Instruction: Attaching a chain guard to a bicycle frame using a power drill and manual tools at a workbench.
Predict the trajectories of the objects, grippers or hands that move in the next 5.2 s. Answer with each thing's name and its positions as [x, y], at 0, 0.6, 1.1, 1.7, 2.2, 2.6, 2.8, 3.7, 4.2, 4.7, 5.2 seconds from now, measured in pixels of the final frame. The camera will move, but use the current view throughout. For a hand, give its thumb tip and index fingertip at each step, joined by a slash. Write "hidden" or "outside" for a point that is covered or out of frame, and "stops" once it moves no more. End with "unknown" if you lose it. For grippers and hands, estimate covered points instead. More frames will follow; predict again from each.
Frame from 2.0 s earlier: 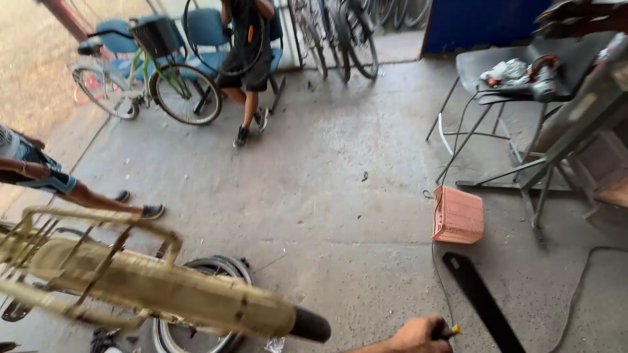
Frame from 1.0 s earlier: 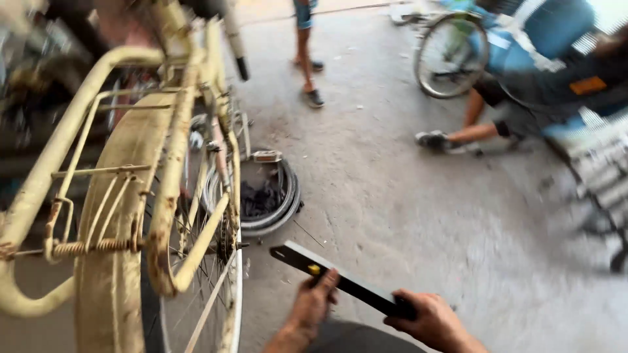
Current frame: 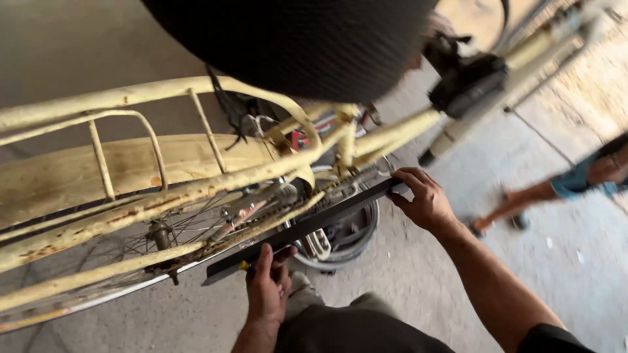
black chain guard: [306, 226] [310, 198] [305, 192] [310, 190] [306, 191] [290, 175] [289, 177] [292, 190] [298, 197] [351, 179] [367, 166]
black and yellow screwdriver: [247, 268] [263, 251] [275, 238] [284, 236] [313, 243] [306, 250] [313, 241] [312, 250] [315, 249] [345, 184] [336, 208]
bicycle pedal and crank: [316, 243] [316, 243] [316, 243] [316, 243] [316, 243] [323, 236] [312, 227] [311, 234] [316, 240] hidden hidden
left hand: [266, 245]/[285, 265] [255, 217]/[264, 221] [278, 224]/[273, 214] [287, 228]/[279, 215] [315, 232]/[302, 220] [312, 235]/[309, 244] [323, 237]/[317, 239] [323, 234]/[309, 242] [319, 228]/[313, 240] [361, 169]/[353, 174] [350, 189]/[345, 194]
right hand: [389, 195]/[392, 176] [395, 161]/[390, 155] [393, 154]/[373, 151] [396, 154]/[374, 154] [391, 152]/[371, 153] [389, 155]/[372, 158] [391, 157]/[369, 157] [387, 157]/[378, 162] [388, 158]/[375, 156] [389, 161]/[378, 161] [389, 155]/[379, 154]

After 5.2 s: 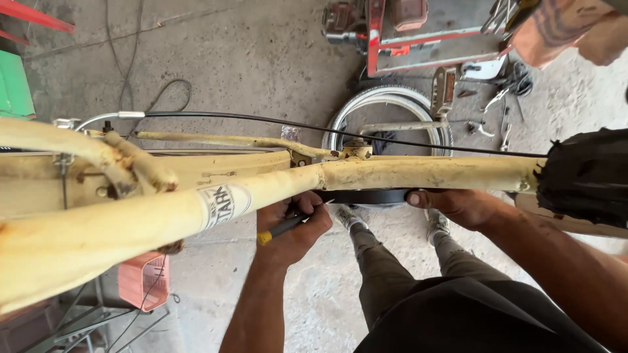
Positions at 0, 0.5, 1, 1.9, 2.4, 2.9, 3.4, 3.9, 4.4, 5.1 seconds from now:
black chain guard: [353, 196] [356, 202] [361, 208] [363, 212] [343, 214] [323, 216] [303, 219] [289, 221] stops
black and yellow screwdriver: [285, 227] [285, 232] [285, 236] [285, 238] [268, 240] [252, 241] [238, 242] [239, 239] [235, 237] [229, 234]
left hand: [324, 206]/[308, 212] [324, 210]/[310, 215] [329, 216]/[310, 220] [333, 216]/[314, 220] [194, 287]/[190, 291] [204, 307]/[195, 297] [278, 232]/[258, 233] [267, 231]/[238, 258] [263, 228]/[244, 201] [252, 221]/[234, 236]
right hand: [396, 197]/[386, 185] [402, 201]/[399, 194] [412, 204]/[407, 201] [413, 212]/[409, 208] [422, 217]/[399, 201] [328, 232]/[319, 212] [338, 221]/[337, 211] [357, 216]/[355, 225] [349, 219]/[357, 226] [339, 216]/[332, 208]

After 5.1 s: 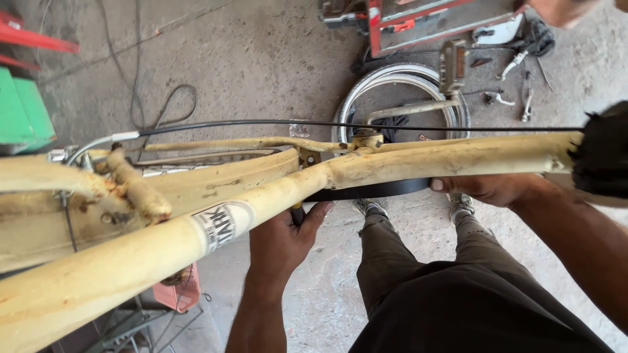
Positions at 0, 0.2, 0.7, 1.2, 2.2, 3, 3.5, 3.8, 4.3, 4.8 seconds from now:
black chain guard: [358, 192] [343, 187] [318, 197] [352, 207] [274, 198] [268, 198] [267, 196] [269, 196] [267, 195] [265, 200]
black and yellow screwdriver: [297, 214] [302, 232] [444, 245] [437, 224] [421, 221] [414, 222] [418, 218] [412, 216] [417, 218] [395, 245]
left hand: [323, 196]/[301, 216] [333, 216]/[332, 234] [481, 215]/[470, 224] [448, 196]/[456, 205] [430, 197]/[438, 204] [425, 199]/[433, 202] [427, 195]/[437, 201] [424, 196]/[431, 201] [427, 195]/[435, 203] [420, 216]/[424, 225]
right hand: [417, 183]/[404, 176] [430, 193]/[423, 186] [421, 180]/[401, 176] [450, 174]/[444, 178] [435, 165]/[427, 170] [429, 174]/[420, 178] [428, 174]/[417, 178] [429, 176]/[419, 179] [426, 175]/[416, 178] [420, 175]/[412, 178]

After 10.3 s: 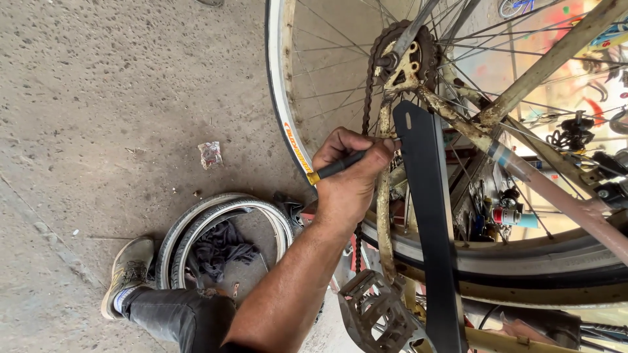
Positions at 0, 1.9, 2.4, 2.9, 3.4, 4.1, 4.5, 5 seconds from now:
black chain guard: hidden [423, 220] [434, 257] outside hidden hidden hidden hidden
black and yellow screwdriver: [343, 164] [376, 169] [381, 190] outside hidden hidden hidden hidden
left hand: [389, 142]/[369, 147] [404, 178]/[408, 181] [423, 226]/[424, 234] outside unknown

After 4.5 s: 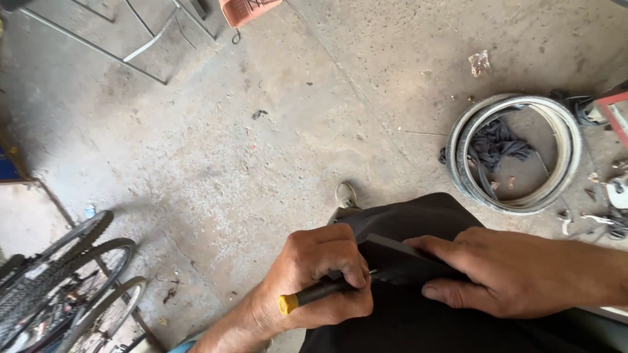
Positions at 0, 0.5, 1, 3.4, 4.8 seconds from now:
black chain guard: [402, 263] [381, 230] [363, 162] outside outside
black and yellow screwdriver: [318, 291] [286, 245] [262, 148] outside hidden
left hand: [375, 290]/[353, 289] [338, 246]/[316, 242] [310, 147]/[289, 140] outside outside
right hand: [428, 294]/[405, 244] [400, 256]/[386, 216] [379, 177]/[370, 152] outside outside

